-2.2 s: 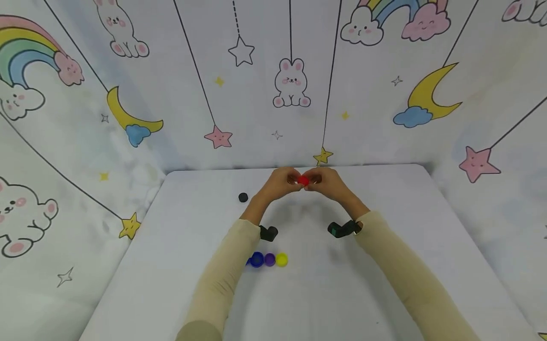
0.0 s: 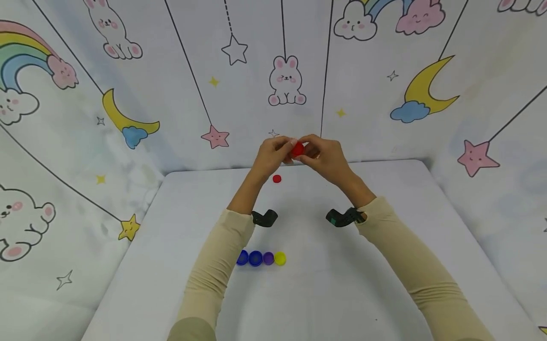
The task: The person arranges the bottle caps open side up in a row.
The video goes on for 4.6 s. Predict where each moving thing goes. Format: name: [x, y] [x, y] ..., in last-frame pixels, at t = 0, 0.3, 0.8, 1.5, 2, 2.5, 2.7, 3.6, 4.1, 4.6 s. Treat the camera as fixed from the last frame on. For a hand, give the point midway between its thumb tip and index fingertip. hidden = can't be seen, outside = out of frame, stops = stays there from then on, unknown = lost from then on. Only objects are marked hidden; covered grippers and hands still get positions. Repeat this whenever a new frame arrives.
red bottle cap: [297, 150] [301, 152] [301, 188] [303, 245] [302, 254] stops
left hand: [299, 143] [300, 154] [303, 192] [302, 247] [300, 258] [298, 260] [297, 261] [281, 194] [278, 185] [288, 186]
right hand: [299, 150] [303, 155] [303, 191] [306, 248] [303, 258] [301, 260] [301, 261] [302, 191] [295, 189] [293, 187]

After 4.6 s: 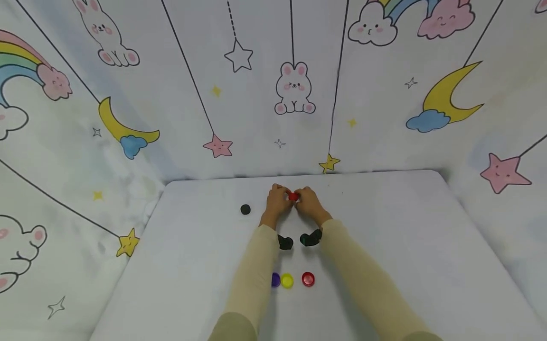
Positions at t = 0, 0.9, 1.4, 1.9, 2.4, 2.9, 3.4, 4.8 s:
red bottle cap: [293, 196] [307, 181] [320, 183] [324, 197] [342, 195] [341, 209] [335, 241] [323, 283]
left hand: [294, 198] [309, 181] [319, 176] [324, 188] [334, 192] [336, 208] [331, 242] [319, 278]
right hand: [300, 198] [310, 180] [318, 181] [324, 196] [338, 193] [339, 209] [333, 244] [324, 281]

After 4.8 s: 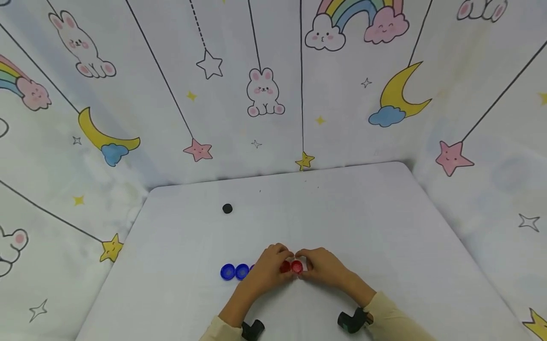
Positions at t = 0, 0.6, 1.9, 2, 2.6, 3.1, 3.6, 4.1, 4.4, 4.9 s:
black bottle cap: [227, 208] hidden [235, 212] [237, 211] [263, 161] [289, 162] [300, 157] [306, 173] [310, 189] [312, 210]
left hand: [295, 264] [236, 203] [237, 215] [238, 214] [264, 165] [291, 165] [300, 157] [307, 170] [310, 192] [313, 215]
right hand: [299, 267] [308, 233] [239, 216] [239, 214] [266, 162] [294, 164] [302, 159] [308, 175] [314, 192] [316, 215]

